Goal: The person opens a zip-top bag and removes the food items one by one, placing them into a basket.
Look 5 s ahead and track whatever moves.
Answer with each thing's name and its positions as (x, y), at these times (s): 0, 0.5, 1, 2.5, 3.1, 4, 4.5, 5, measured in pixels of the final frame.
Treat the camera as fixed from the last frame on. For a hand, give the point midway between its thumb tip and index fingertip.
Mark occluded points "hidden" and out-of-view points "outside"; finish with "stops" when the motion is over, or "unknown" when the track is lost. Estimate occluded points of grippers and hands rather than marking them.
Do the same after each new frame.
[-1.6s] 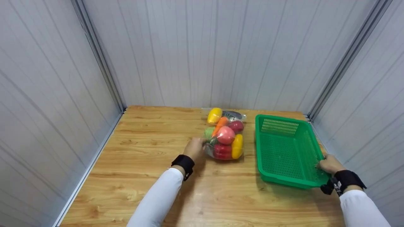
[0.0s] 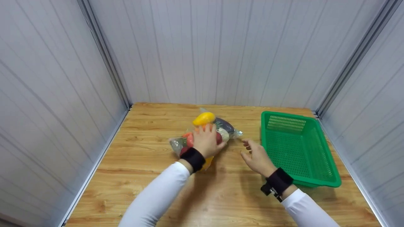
clear zip-top bag of produce: (205, 139) (205, 138) (207, 138) (203, 139) (224, 135) (221, 139) stops
dark purple eggplant: (224, 124) (226, 126) (232, 137) (218, 143) (227, 128) (222, 132) (222, 134) (220, 137)
white garlic bulb: (223, 135) (223, 137) (222, 147) (202, 144) hidden hidden hidden hidden
left hand: (217, 134) (214, 135) (208, 145) (195, 146) (207, 132) (200, 127) (200, 130) (200, 132)
right hand: (239, 146) (236, 151) (238, 149) (221, 146) (228, 129) (228, 127) (223, 130) (219, 129)

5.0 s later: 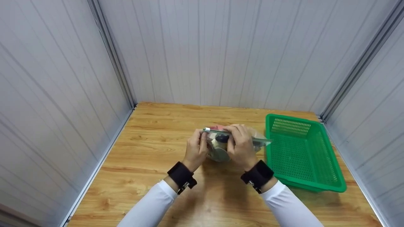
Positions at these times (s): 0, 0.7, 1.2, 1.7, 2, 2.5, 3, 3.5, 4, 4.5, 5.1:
clear zip-top bag of produce: (226, 143) (230, 147) (228, 146) (215, 138) (212, 135) (215, 136) (219, 138) (218, 151) (219, 152) (211, 151) (206, 150)
dark purple eggplant: (225, 138) hidden hidden (217, 130) (215, 128) (215, 130) (219, 135) (223, 153) (225, 157) (223, 163) (224, 162)
orange carrot: hidden hidden hidden hidden hidden hidden hidden hidden (222, 141) (216, 137) (207, 138)
left hand: (205, 133) (210, 136) (207, 134) (188, 129) (176, 129) (184, 134) (201, 139) (211, 156) (209, 145) (213, 149) (222, 148)
right hand: (225, 131) (209, 132) (213, 129) (226, 124) (241, 120) (244, 121) (240, 124) (231, 136) (235, 142) (234, 147) (232, 143)

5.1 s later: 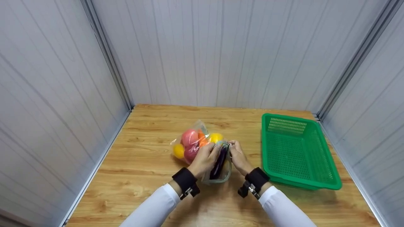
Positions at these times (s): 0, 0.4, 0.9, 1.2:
left hand: (217, 148) (216, 141) (212, 140) (213, 141)
right hand: (228, 143) (232, 140) (254, 131) (260, 137)

